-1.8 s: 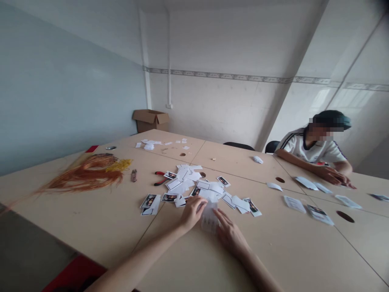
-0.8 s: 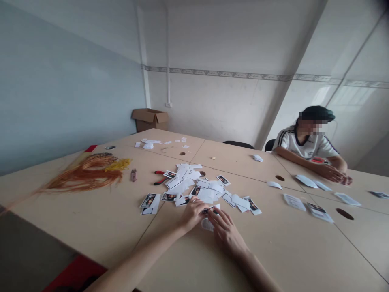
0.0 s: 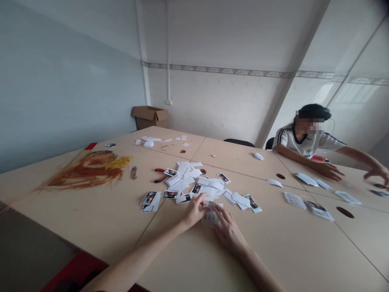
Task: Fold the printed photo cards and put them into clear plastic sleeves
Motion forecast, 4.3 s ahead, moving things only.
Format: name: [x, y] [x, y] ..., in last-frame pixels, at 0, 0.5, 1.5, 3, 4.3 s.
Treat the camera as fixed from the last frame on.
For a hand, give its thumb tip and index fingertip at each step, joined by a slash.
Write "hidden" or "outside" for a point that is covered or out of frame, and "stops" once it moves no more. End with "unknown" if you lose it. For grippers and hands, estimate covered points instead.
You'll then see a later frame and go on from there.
printed photo card: [211, 205] [212, 205] [211, 205] [205, 198] [209, 205]
left hand: [208, 208]/[209, 198] [209, 208]/[210, 206] [209, 207]/[208, 205] [202, 198]/[202, 193] [209, 203]/[211, 193]
right hand: [219, 226]/[213, 208] [221, 223]/[217, 205] [223, 217]/[224, 201] [229, 212]/[236, 197] [220, 221]/[208, 212]

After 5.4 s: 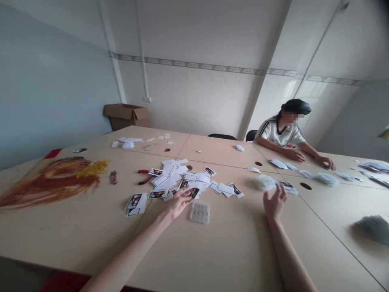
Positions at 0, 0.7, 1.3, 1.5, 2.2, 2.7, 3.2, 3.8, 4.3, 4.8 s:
printed photo card: [191, 193] [189, 196] [189, 192] [187, 193] [188, 191] [188, 191] [189, 191] [188, 194] [193, 197] [204, 208]
pile of clear plastic sleeves: [265, 183] [265, 183] [265, 183] [262, 183] [260, 180] [257, 176] stops
clear plastic sleeve: hidden hidden hidden hidden hidden [268, 181] [269, 188] [269, 182] [254, 175] [211, 208]
left hand: [190, 197]/[189, 186] [189, 201]/[185, 194] [189, 197]/[188, 190] [189, 196]/[189, 189] [190, 194]/[189, 187] [189, 193]/[189, 187] [189, 193]/[188, 186] [190, 194]/[189, 187] [191, 198]/[191, 190] [203, 217]/[201, 190]
right hand: [266, 191]/[276, 184] [262, 194]/[271, 183] [264, 189]/[277, 181] [259, 189]/[266, 180] [255, 186]/[257, 176] [268, 181]/[272, 177] [265, 188]/[270, 186] [264, 179]/[272, 176] [248, 174]/[254, 169] [207, 211]/[209, 201]

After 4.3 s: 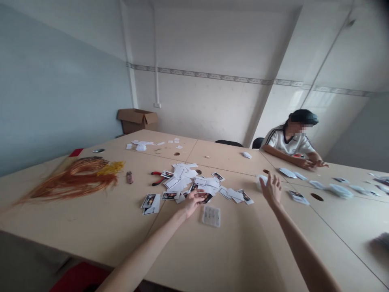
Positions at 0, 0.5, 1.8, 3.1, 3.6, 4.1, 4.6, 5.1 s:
printed photo card: [205, 198] [217, 209] [211, 205] [229, 207] [231, 204] [231, 207] stops
small clear plastic case: [211, 216] [214, 215] [211, 211] [226, 215] [228, 212] [229, 214] stops
clear plastic sleeve: [264, 181] [223, 210] [231, 203] [230, 208] [231, 207] [231, 209] stops
left hand: [204, 199]/[204, 192] [217, 217]/[213, 191] [218, 220]/[213, 199] [230, 220]/[230, 200] [229, 213]/[227, 201] [230, 214]/[231, 202] [230, 213]/[233, 204] [229, 209]/[233, 204]
right hand: [258, 180]/[264, 175] [220, 212]/[221, 202] [233, 203]/[235, 205] [235, 204]/[238, 205] [237, 204]/[240, 206] [235, 205]/[237, 203] [233, 207]/[234, 208] [233, 206]/[234, 208]

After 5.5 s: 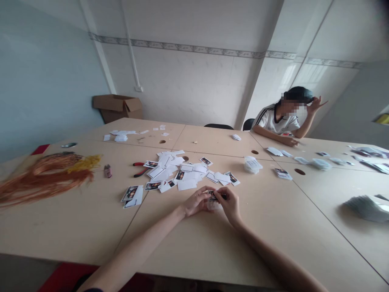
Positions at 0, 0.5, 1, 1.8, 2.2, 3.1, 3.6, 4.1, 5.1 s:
left hand: [211, 195]/[215, 191] [211, 194]/[214, 191] [211, 193]/[215, 191] [210, 191]/[214, 191] [210, 191]/[214, 191] [207, 187]/[214, 190] [208, 188]/[214, 191] [209, 188]/[214, 191] [211, 192]/[215, 192]

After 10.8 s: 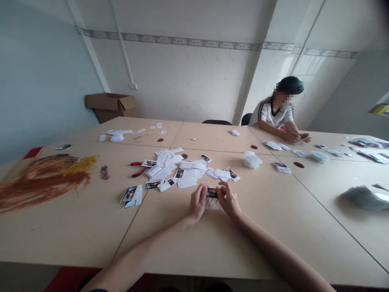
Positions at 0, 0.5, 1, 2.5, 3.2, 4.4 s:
left hand: [207, 187]/[212, 190] [210, 189]/[211, 186] [209, 188]/[211, 186] [207, 189]/[211, 191] [208, 191]/[212, 192] [209, 195]/[213, 193]
right hand: [219, 190]/[218, 186] [219, 189]/[218, 185] [217, 188]/[219, 185] [220, 185]/[220, 186] [210, 192]/[210, 192] [213, 191]/[213, 194]

